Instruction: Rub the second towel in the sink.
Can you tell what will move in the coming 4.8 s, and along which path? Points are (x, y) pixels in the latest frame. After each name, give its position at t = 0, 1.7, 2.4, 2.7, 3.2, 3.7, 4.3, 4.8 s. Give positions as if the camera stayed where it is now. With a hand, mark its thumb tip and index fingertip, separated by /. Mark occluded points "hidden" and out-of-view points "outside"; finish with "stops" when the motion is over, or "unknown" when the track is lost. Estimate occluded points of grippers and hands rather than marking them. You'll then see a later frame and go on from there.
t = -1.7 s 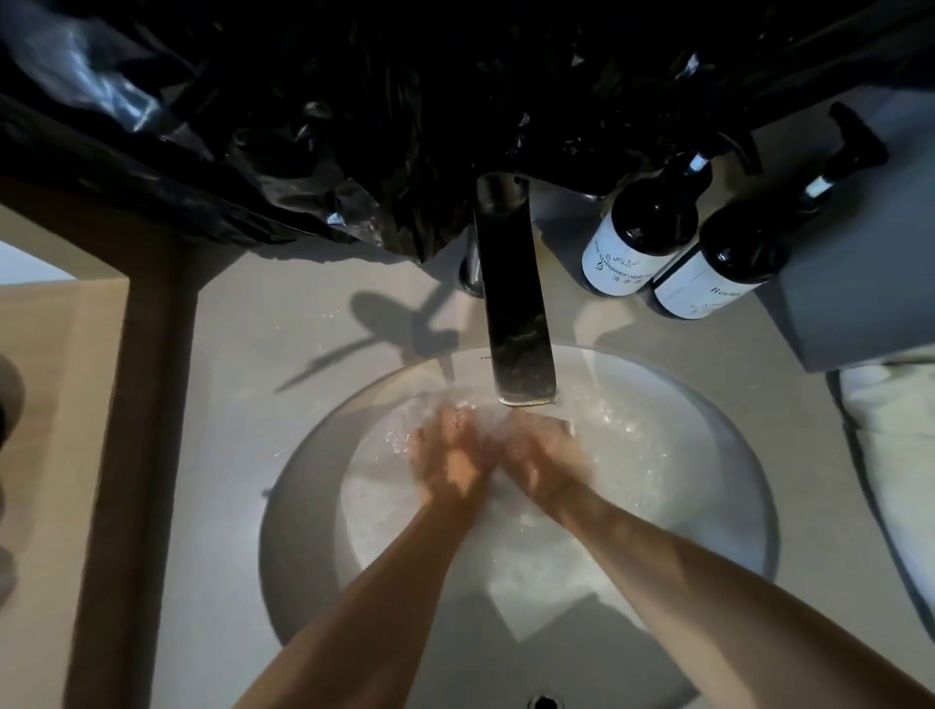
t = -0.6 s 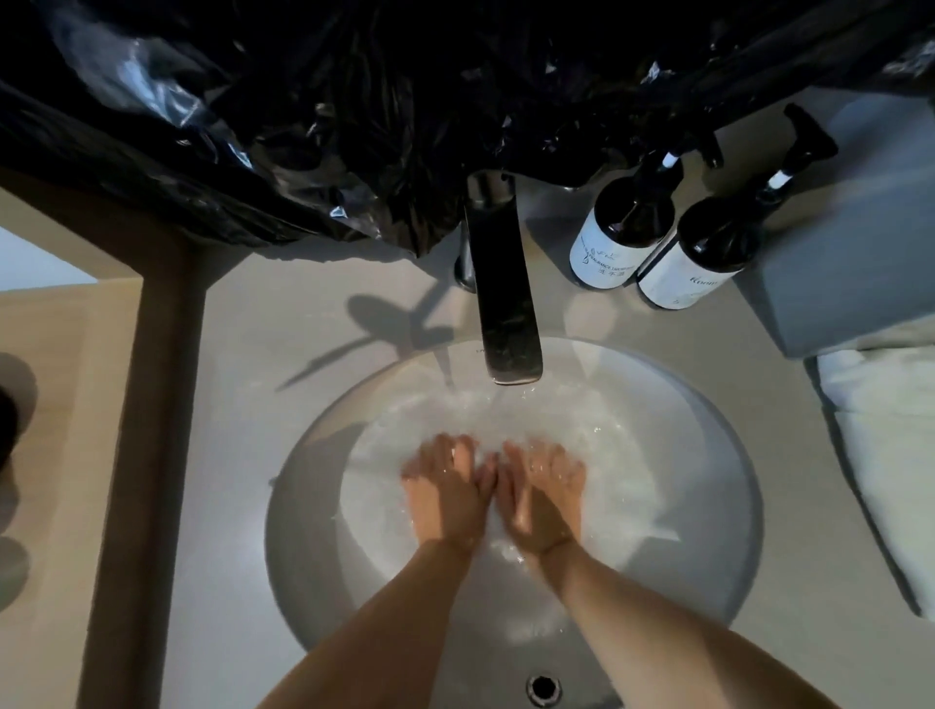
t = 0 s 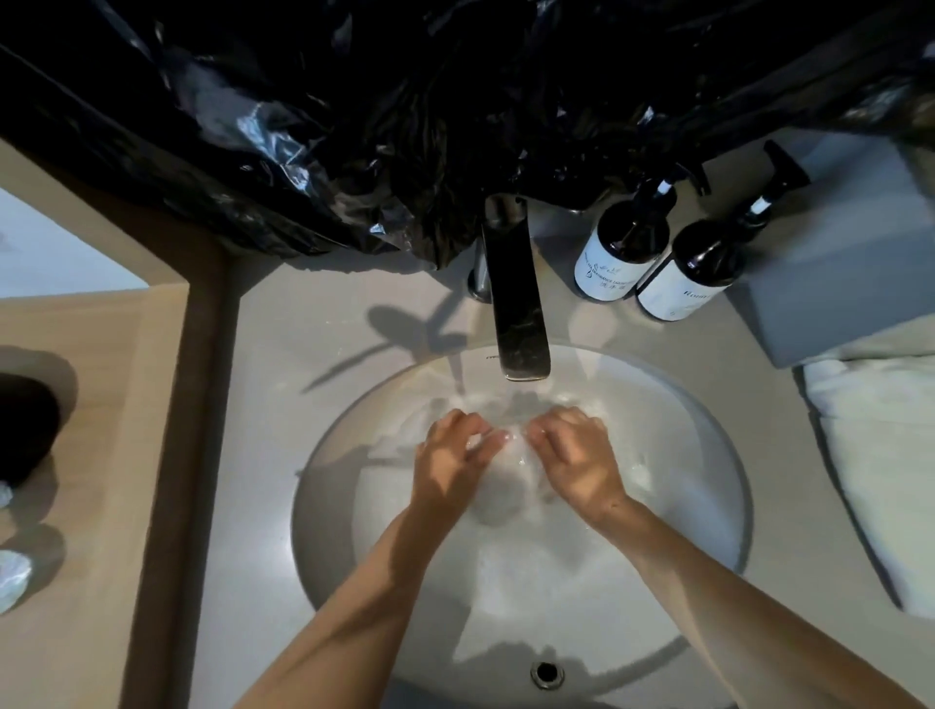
wet white towel: (511, 471) (497, 474) (503, 470) (502, 483) (524, 519) (524, 519) (524, 519) (502, 476)
left hand: (505, 430)/(490, 445) (489, 428)/(483, 453) (477, 462)/(479, 458) (476, 452)/(462, 445) (468, 447)/(466, 419) (457, 440)/(453, 398) (458, 448)/(462, 410) (497, 481)/(481, 447)
right hand: (530, 425)/(527, 442) (492, 424)/(510, 430) (506, 479)/(513, 455) (503, 476)/(508, 456) (528, 445)/(524, 408) (587, 344)/(614, 230) (592, 359)/(608, 268) (518, 491)/(524, 446)

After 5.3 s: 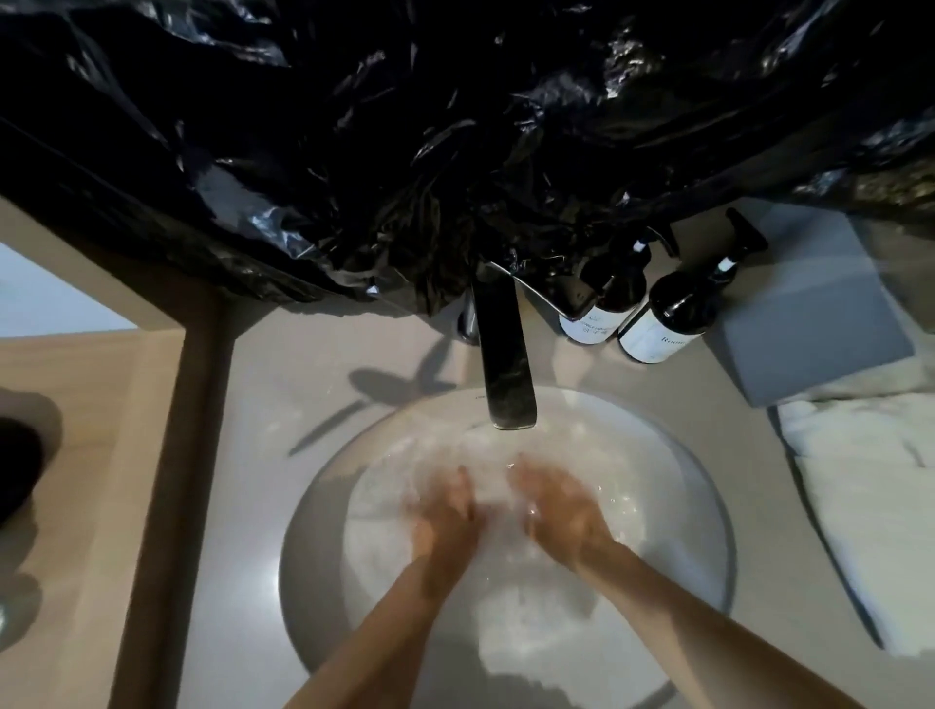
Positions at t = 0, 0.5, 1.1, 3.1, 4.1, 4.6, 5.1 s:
wet white towel: (501, 526) (513, 519) (579, 531) (515, 519) (602, 651) (518, 505) (510, 520)
left hand: (477, 505)/(464, 489) (418, 476)/(411, 508) (509, 514)/(466, 455) (509, 543)/(495, 503) (566, 564)/(470, 552) (502, 445)/(494, 450) (448, 478)/(430, 468)
right hand: (522, 513)/(519, 457) (589, 460)/(612, 494) (601, 465)/(615, 464) (538, 532)/(530, 510) (644, 519)/(652, 549) (515, 473)/(529, 466) (540, 448)/(527, 461)

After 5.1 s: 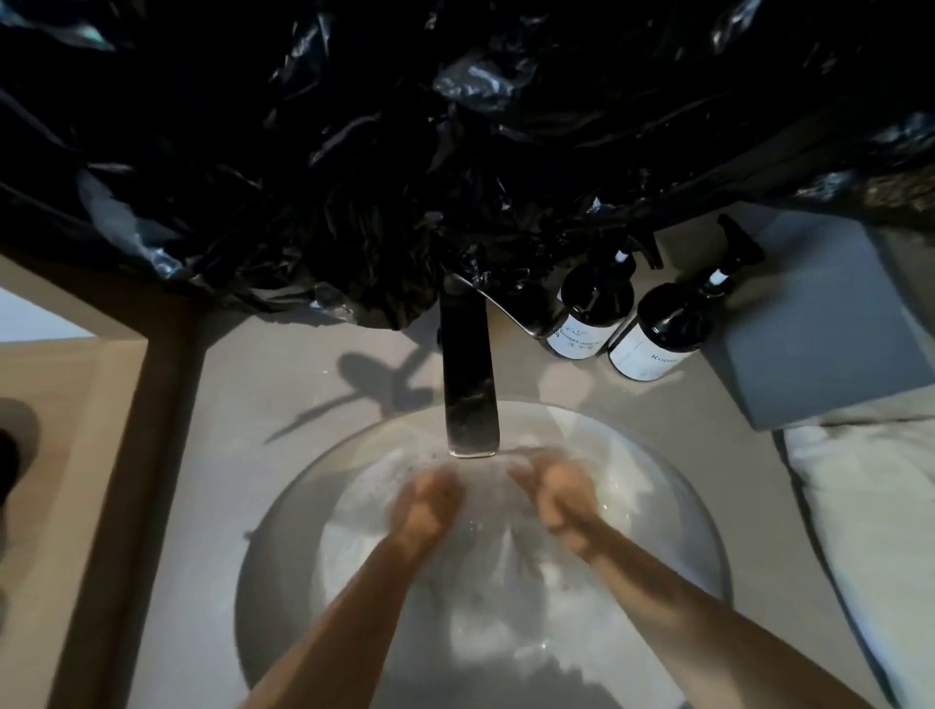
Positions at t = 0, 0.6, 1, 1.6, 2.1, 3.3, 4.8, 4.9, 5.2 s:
wet white towel: (494, 541) (490, 558) (501, 559) (495, 564) (493, 540) (499, 603) (453, 546) (458, 563) (462, 584)
left hand: (434, 492)/(417, 481) (494, 487)/(521, 528) (495, 477)/(527, 523) (496, 467)/(519, 502) (489, 479)/(494, 486) (453, 479)/(494, 514) (419, 482)/(426, 502) (431, 482)/(443, 513) (436, 475)/(459, 523)
right hand: (528, 465)/(514, 478) (506, 476)/(485, 531) (514, 454)/(514, 512) (514, 449)/(500, 498) (494, 491)/(490, 496) (487, 478)/(489, 545) (447, 495)/(451, 506) (442, 481)/(443, 511) (453, 481)/(440, 525)

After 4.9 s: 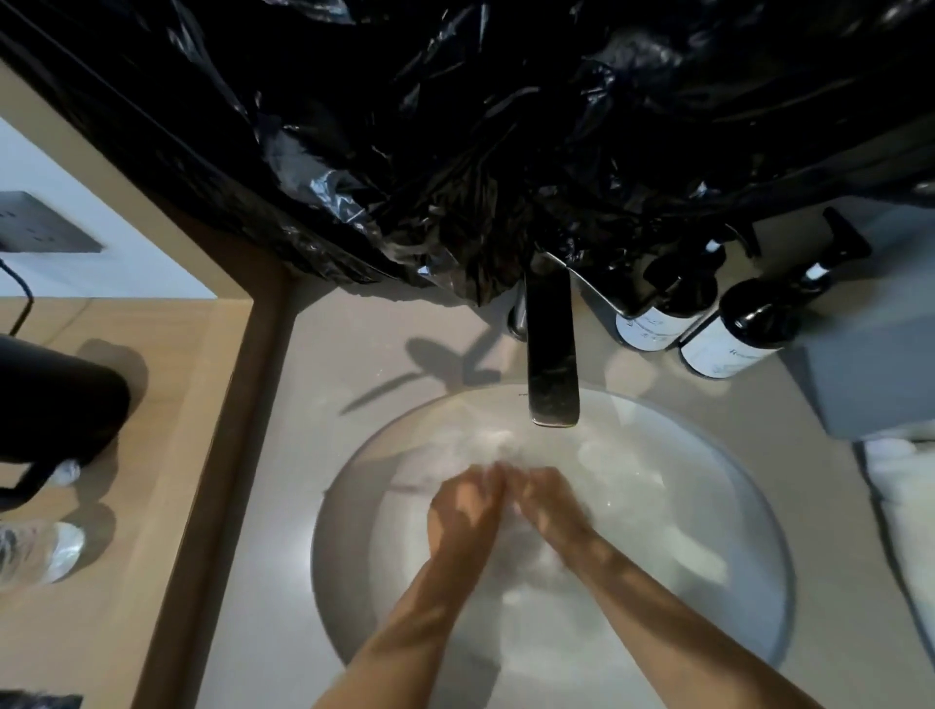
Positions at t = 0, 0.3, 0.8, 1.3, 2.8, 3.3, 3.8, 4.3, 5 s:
wet white towel: (511, 538) (519, 554) (563, 560) (599, 566) (554, 529) (546, 550) (551, 549) (532, 532) (560, 504)
left hand: (492, 457)/(499, 490) (500, 449)/(520, 497) (550, 433)/(578, 471) (577, 447)/(609, 479) (548, 459)/(545, 488) (573, 471)/(610, 506) (502, 448)/(504, 504) (526, 560)/(522, 505) (536, 534)/(522, 493)
right hand: (499, 458)/(497, 488) (518, 455)/(501, 497) (568, 457)/(553, 491) (591, 437)/(583, 485) (557, 462)/(553, 478) (571, 443)/(560, 490) (569, 460)/(598, 513) (544, 561)/(552, 488) (567, 519)/(587, 484)

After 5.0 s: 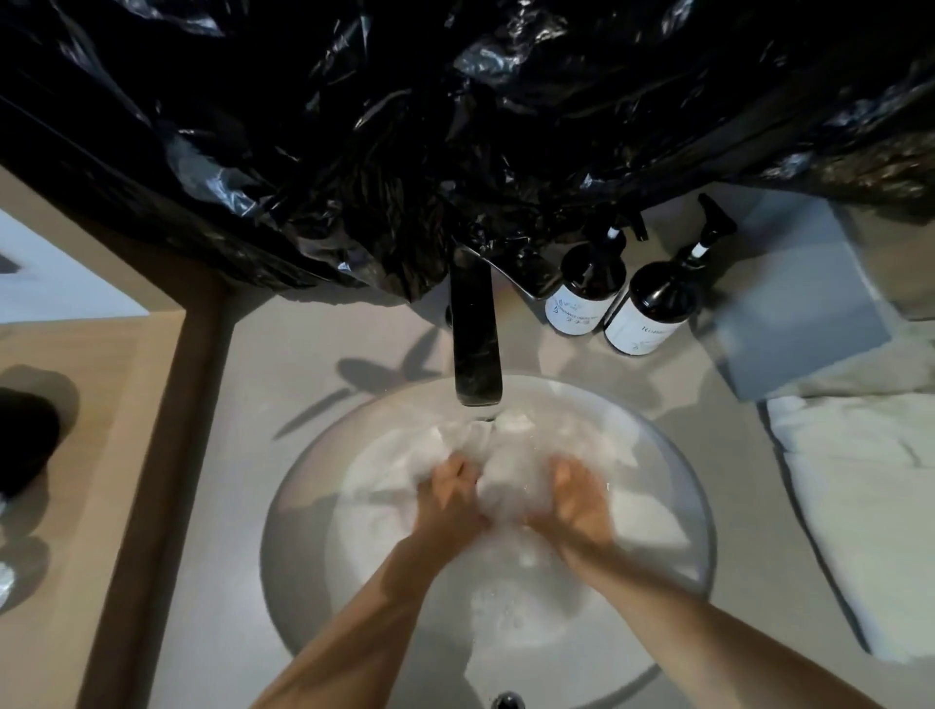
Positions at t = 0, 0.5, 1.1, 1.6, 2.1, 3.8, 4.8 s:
wet white towel: (511, 490) (561, 480) (497, 526) (487, 500) (489, 500) (492, 501) (477, 516)
left hand: (490, 521)/(476, 483) (562, 489)/(578, 479) (451, 491)/(448, 496) (469, 489)/(462, 470) (466, 458)/(465, 461) (479, 475)/(480, 464) (483, 503)/(459, 493)
right hand: (518, 503)/(536, 468) (599, 481)/(612, 456) (520, 515)/(520, 479) (486, 513)/(501, 473) (483, 464)/(490, 469) (484, 473)/(490, 450) (477, 501)/(489, 458)

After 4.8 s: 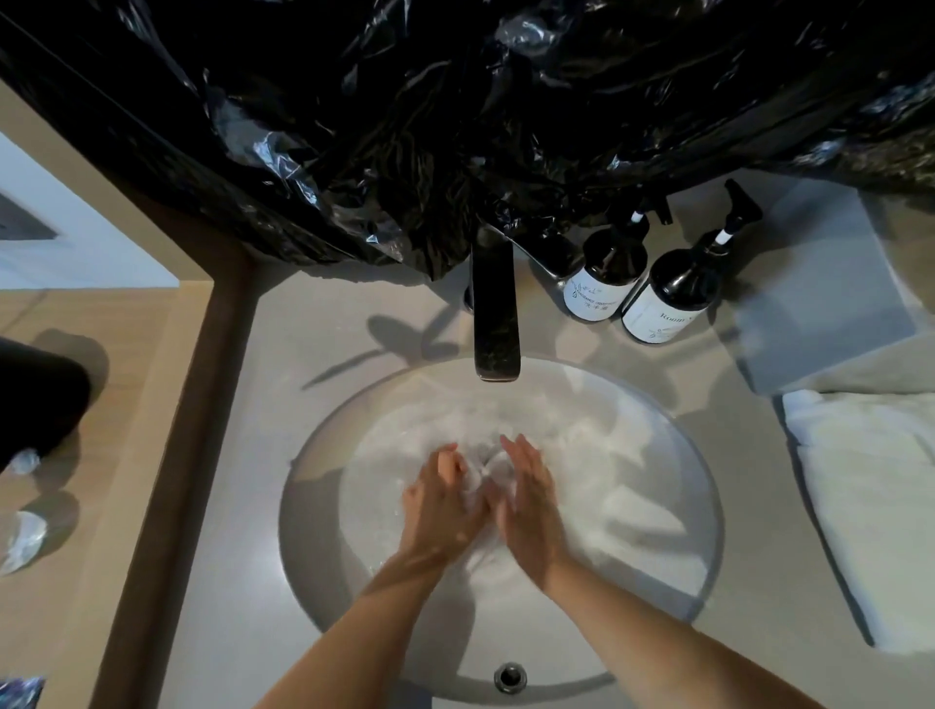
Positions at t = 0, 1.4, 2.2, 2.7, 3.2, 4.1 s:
wet white towel: (486, 494) (485, 502) (504, 497) (521, 506) (503, 527) (504, 506)
left hand: (494, 481)/(470, 471) (477, 474)/(452, 490) (482, 438)/(477, 449) (490, 495)/(461, 501) (481, 490)/(462, 491) (494, 443)/(484, 477)
right hand: (488, 479)/(500, 439) (506, 519)/(500, 468) (498, 439)/(504, 444) (535, 521)/(530, 477) (510, 498)/(514, 480) (495, 440)/(509, 457)

